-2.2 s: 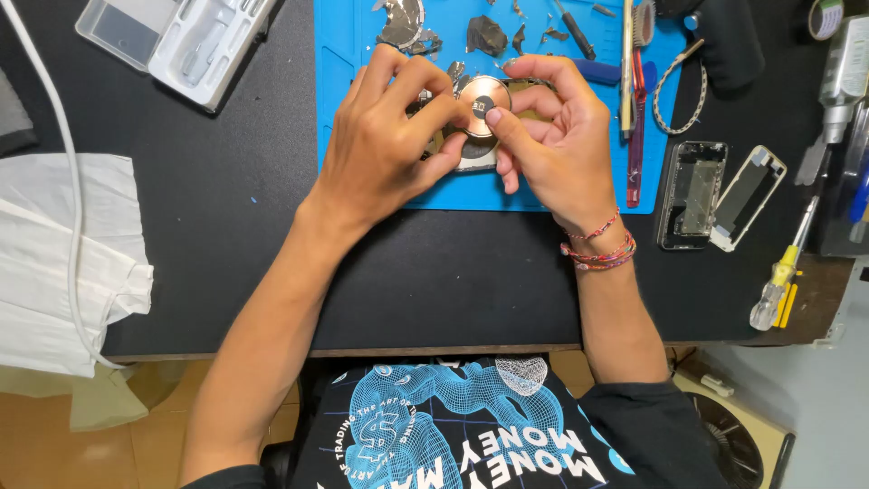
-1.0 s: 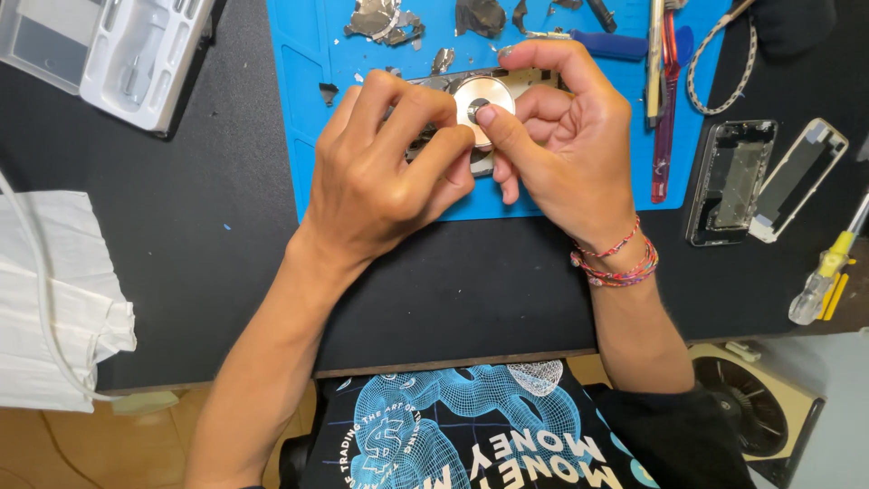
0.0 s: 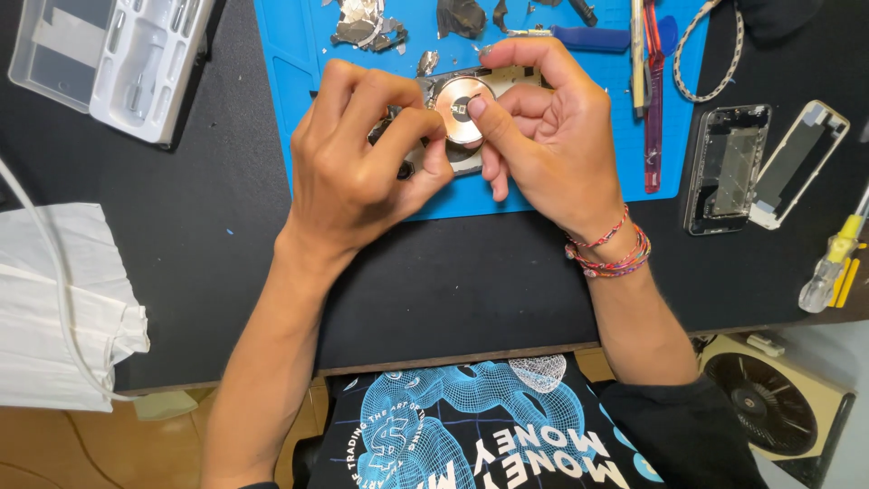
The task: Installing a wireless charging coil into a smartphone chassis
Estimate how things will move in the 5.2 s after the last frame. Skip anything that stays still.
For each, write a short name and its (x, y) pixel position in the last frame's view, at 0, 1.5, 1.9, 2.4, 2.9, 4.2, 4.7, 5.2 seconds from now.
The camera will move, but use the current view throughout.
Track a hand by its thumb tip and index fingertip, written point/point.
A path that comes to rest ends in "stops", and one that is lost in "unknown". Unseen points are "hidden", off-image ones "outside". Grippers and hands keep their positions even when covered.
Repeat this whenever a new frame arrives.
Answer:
left hand: (421, 114)/(421, 134) (438, 114)/(435, 135) (431, 121)/(427, 138) (434, 125)/(421, 155) (428, 125)/(414, 156) (428, 121)/(431, 139) (427, 121)/(419, 150) (425, 120)/(422, 146)

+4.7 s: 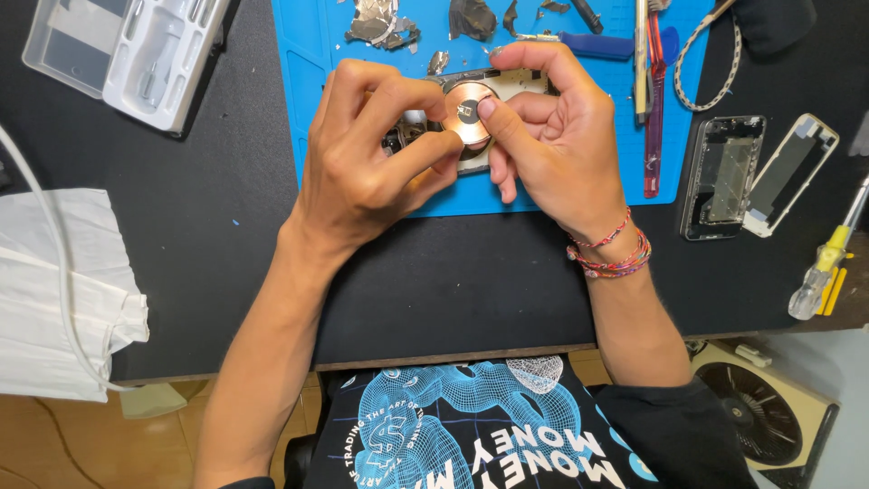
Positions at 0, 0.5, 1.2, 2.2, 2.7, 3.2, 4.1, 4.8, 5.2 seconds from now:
round copper wireless charging coil: (468, 111) (469, 112) (465, 115) (459, 121) (457, 128) stops
left hand: (444, 114)/(435, 142) (441, 113)/(438, 139) (428, 119)/(420, 78) (425, 124)/(416, 80) (423, 125)/(418, 80) (424, 127)/(419, 82) (383, 70)/(404, 68) (452, 127)/(432, 149) (403, 110)/(402, 131)
right hand: (480, 102)/(493, 70) (493, 93)/(493, 71) (490, 96)/(490, 70) (497, 89)/(498, 84) (516, 97)/(506, 118) (503, 82)/(510, 115) (457, 123)/(495, 112) (450, 149)/(490, 114) (448, 143)/(492, 113)

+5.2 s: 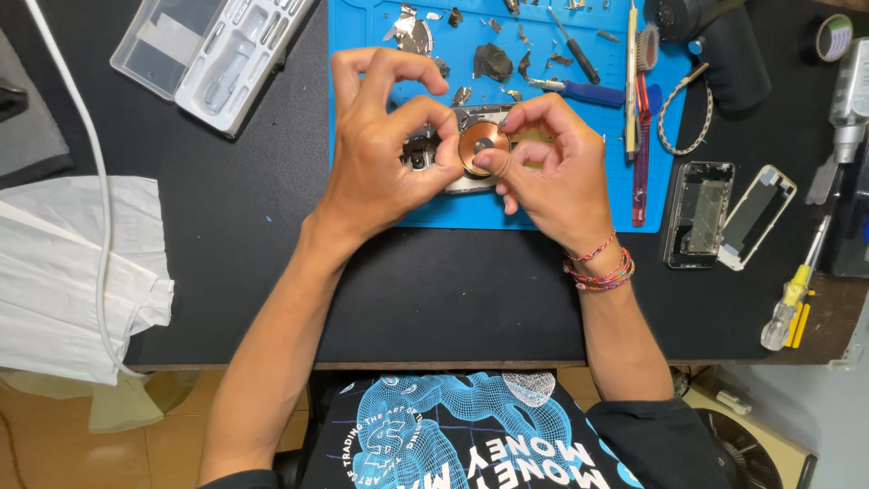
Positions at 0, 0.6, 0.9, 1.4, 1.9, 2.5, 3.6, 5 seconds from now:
left hand: (444, 124)/(442, 140) (467, 148)/(462, 154) (439, 108)/(431, 124) (443, 117)/(443, 129) (465, 125)/(456, 136) (427, 107)/(432, 104) (461, 132)/(474, 112) (462, 126)/(466, 121)
right hand: (474, 156)/(512, 134) (477, 149)/(508, 136) (476, 154)/(501, 140) (474, 155)/(479, 139) (475, 156)/(474, 142) (476, 154)/(477, 140) (485, 143)/(497, 114) (485, 146)/(498, 117)

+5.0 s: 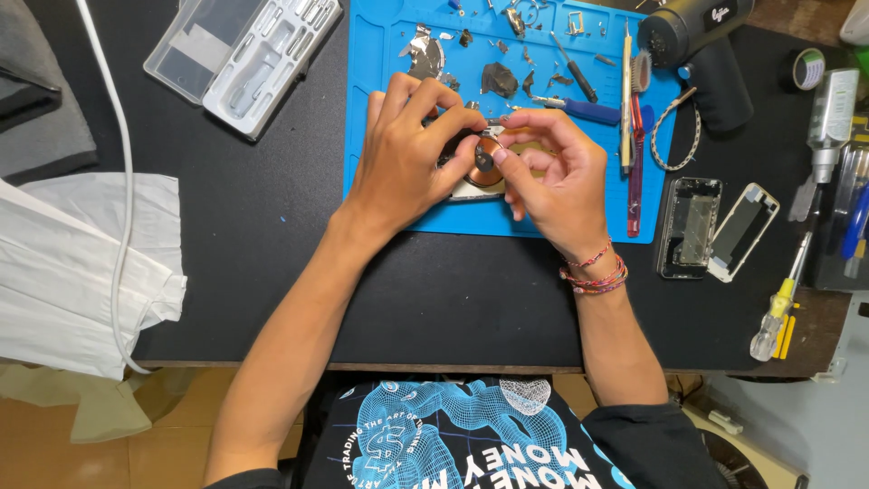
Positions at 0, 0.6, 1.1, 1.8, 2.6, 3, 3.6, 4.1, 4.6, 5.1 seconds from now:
round copper wireless charging coil: (485, 159) (485, 160) (483, 161) (480, 159) (483, 159) (482, 159) (478, 143) (460, 117) (461, 107) (457, 106)
left hand: (474, 134)/(478, 129) (468, 127)/(470, 130) (466, 151)/(477, 109) (458, 154)/(480, 110) (466, 139)/(500, 111) (469, 142)/(505, 110) (473, 154)/(491, 105) (454, 127)/(468, 86) (454, 106)/(464, 78) (459, 117)/(456, 71)
right hand: (494, 153)/(507, 126) (494, 148)/(508, 128) (495, 151)/(506, 129) (485, 147)/(492, 124) (489, 145)/(500, 122) (489, 144)/(500, 122) (499, 165)/(505, 129) (513, 146)/(520, 124) (485, 130)/(489, 119) (476, 134)/(484, 118)

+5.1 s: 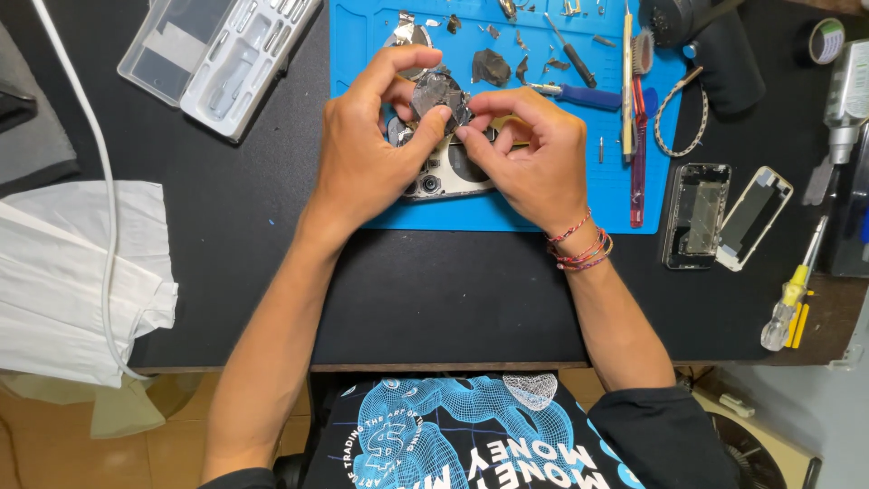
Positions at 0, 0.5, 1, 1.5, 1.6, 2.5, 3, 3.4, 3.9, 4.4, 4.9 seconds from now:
left hand: (443, 112)/(436, 63) (442, 130)/(443, 70) (440, 129)/(440, 70) (442, 132)/(443, 73) (440, 132)/(441, 74) (446, 122)/(431, 126) (446, 121)/(437, 124) (443, 122)/(435, 117) (444, 120)/(433, 115) (438, 119)/(439, 108) (430, 129)/(443, 85)
right hand: (462, 128)/(470, 111) (460, 129)/(470, 114) (465, 127)/(476, 130) (470, 126)/(479, 130) (468, 127)/(478, 133) (501, 96)/(495, 81) (494, 82)/(505, 87) (464, 121)/(463, 120) (467, 119)/(461, 123) (476, 108)/(472, 116) (464, 118)/(470, 107)

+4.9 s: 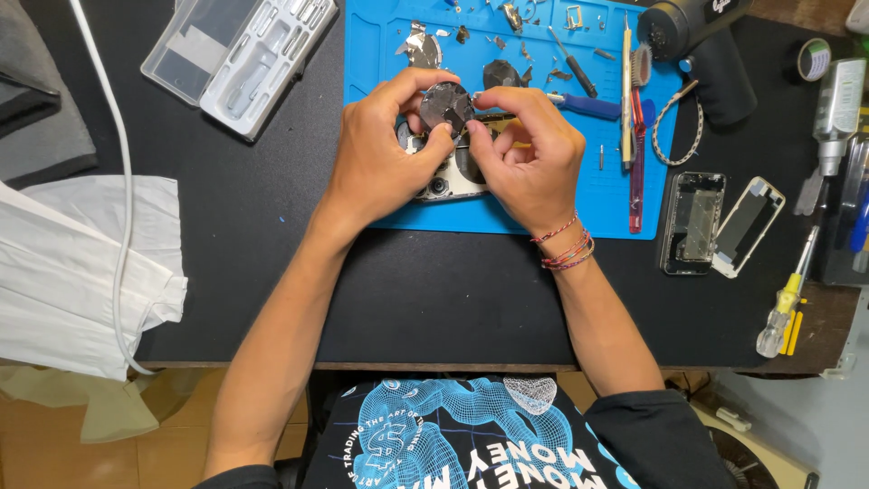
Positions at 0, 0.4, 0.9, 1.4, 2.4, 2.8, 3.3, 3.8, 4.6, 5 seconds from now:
round copper wireless charging coil: (447, 109) (452, 113) (451, 119) (452, 118) (449, 118) (450, 120) (453, 130) (455, 132) (480, 143) (478, 145)
left hand: (442, 130)/(456, 87) (449, 135)/(459, 100) (458, 118)/(457, 119) (455, 118)/(455, 118) (456, 117)/(456, 117) (455, 121)/(457, 117) (460, 136)/(457, 128) (460, 138)/(457, 129) (486, 169)/(467, 144) (478, 154)/(472, 145)
right hand: (474, 121)/(481, 109) (478, 109)/(481, 112) (480, 108)/(480, 115) (485, 106)/(480, 108) (476, 116)/(487, 108) (479, 109)/(481, 111) (467, 130)/(477, 118) (470, 126)/(481, 121) (481, 121)/(490, 111) (497, 115)/(497, 102)

